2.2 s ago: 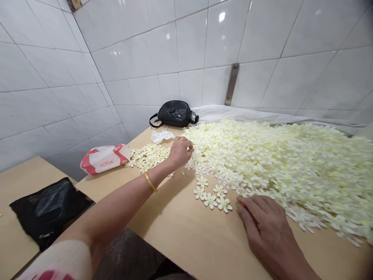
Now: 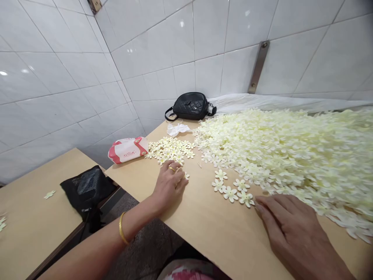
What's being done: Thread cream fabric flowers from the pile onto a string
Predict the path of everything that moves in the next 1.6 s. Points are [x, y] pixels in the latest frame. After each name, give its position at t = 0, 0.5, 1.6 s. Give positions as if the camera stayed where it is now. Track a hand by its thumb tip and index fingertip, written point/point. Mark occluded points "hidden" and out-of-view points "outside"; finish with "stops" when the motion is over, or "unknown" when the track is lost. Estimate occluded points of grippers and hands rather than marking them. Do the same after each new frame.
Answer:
cream fabric flower: [186, 176] [210, 175] [240, 203]
left hand: [187, 179]/[187, 181] [203, 175]/[205, 180] [240, 229]/[258, 231]
right hand: [260, 209]/[256, 205] [265, 206]/[259, 204] [264, 248]/[241, 210]

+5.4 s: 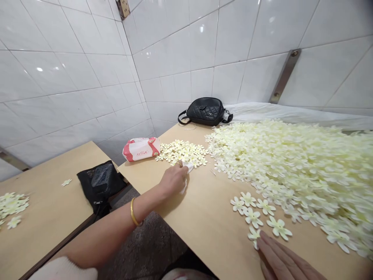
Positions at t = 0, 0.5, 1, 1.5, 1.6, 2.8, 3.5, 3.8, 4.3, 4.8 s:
crumpled white tissue: [188, 167] [208, 174] [213, 183] [240, 174] [245, 180] [224, 165] [203, 156] [201, 145] [200, 132] [196, 134]
small cluster of cream fabric flowers: [258, 213] [258, 213] [258, 213] [258, 213] [258, 213] [258, 213] [258, 213] [258, 213] [258, 213] [277, 220]
left hand: [183, 175]/[185, 178] [204, 168]/[206, 175] [206, 184]/[207, 192] [231, 173]/[231, 181] [235, 182]/[235, 189] [214, 174]/[217, 177] [198, 158]/[202, 162] [198, 145]/[199, 146] [203, 130]/[200, 128] [270, 238]/[274, 214]

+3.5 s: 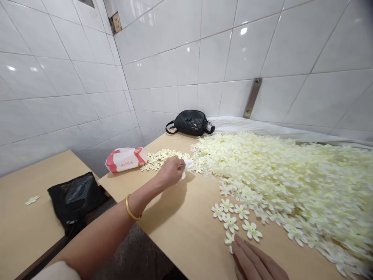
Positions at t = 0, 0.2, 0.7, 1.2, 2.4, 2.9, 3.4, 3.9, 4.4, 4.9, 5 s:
crumpled white tissue: [187, 166] [185, 155] [186, 142] [182, 144] stops
cream fabric flower: [230, 240] [230, 240] [230, 240] [230, 240] [230, 240] [247, 230] [242, 243] [257, 225] [254, 206] [253, 212] [252, 212]
small cluster of cream fabric flowers: [234, 216] [234, 216] [234, 216] [246, 223] [199, 193] stops
left hand: [182, 168]/[186, 172] [182, 155]/[183, 157] [188, 141]/[185, 139] [242, 241]/[246, 218] [234, 231]/[236, 223] [242, 233]/[239, 235] [246, 238]/[238, 239] [263, 223]/[255, 219] [258, 208]/[257, 199] [254, 212]/[252, 202] [253, 212]/[253, 204]

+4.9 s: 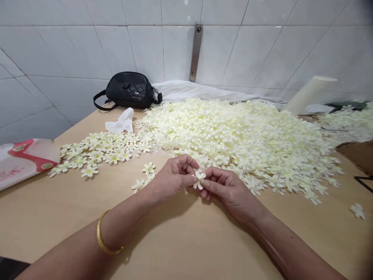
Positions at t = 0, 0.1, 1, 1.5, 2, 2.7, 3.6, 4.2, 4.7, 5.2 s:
cream fabric flower: [199, 180] [199, 180] [198, 173] [198, 174] [199, 174] [205, 171] [199, 168] [202, 168] [204, 171] [196, 166]
left hand: [200, 181]/[198, 171] [199, 181]/[199, 172] [203, 173]/[198, 171] [200, 178]/[198, 175] [200, 174]/[195, 171] [203, 175]/[196, 173] [203, 172]/[198, 178] [199, 165]/[197, 173] [203, 165]/[200, 175] [192, 168]/[188, 177]
right hand: [201, 181]/[201, 186] [199, 181]/[201, 187] [202, 176]/[202, 180] [201, 177]/[201, 183] [205, 176]/[199, 176] [202, 172]/[199, 183] [205, 172]/[197, 164] [205, 173]/[200, 164] [205, 175]/[202, 176] [205, 178]/[199, 159]

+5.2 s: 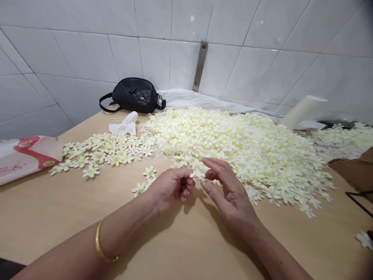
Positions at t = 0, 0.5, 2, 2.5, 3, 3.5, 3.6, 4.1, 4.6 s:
cream fabric flower: [198, 172] [202, 181] [193, 172] [202, 184] [217, 174] [222, 174] [219, 175] [200, 180] [202, 177]
left hand: [193, 174]/[190, 182] [206, 180]/[203, 180] [199, 180]/[197, 181] [204, 197]/[206, 206] [200, 185]/[203, 184] [203, 186]/[205, 186] [204, 186]/[205, 187] [206, 180]/[207, 180] [203, 176]/[199, 187]
right hand: [206, 185]/[201, 166] [206, 179]/[203, 183] [204, 186]/[194, 175] [205, 187]/[195, 178] [214, 176]/[216, 187] [221, 174]/[216, 185] [220, 174]/[217, 189] [208, 176]/[192, 173] [204, 178]/[206, 186]

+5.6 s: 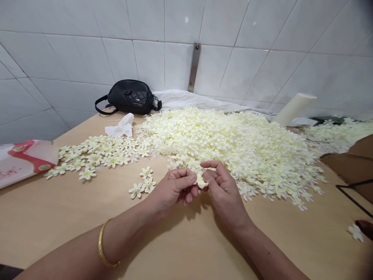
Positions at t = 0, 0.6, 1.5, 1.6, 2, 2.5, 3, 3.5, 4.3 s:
cream fabric flower: [200, 180] [195, 171] [195, 170] [196, 172] [198, 178] [197, 173] [198, 172] [198, 175] [195, 171]
left hand: [198, 175]/[193, 185] [193, 170]/[191, 183] [194, 170]/[191, 177] [198, 177]/[193, 176] [199, 181]/[193, 177] [196, 178]/[191, 176] [196, 175]/[190, 176] [197, 174]/[193, 179] [193, 176]/[187, 181]
right hand: [204, 173]/[201, 169] [199, 177]/[199, 169] [203, 181]/[194, 178] [204, 179]/[196, 179] [206, 181]/[198, 186] [205, 176]/[201, 184] [205, 172]/[204, 181] [206, 176]/[200, 184] [205, 172]/[205, 183]

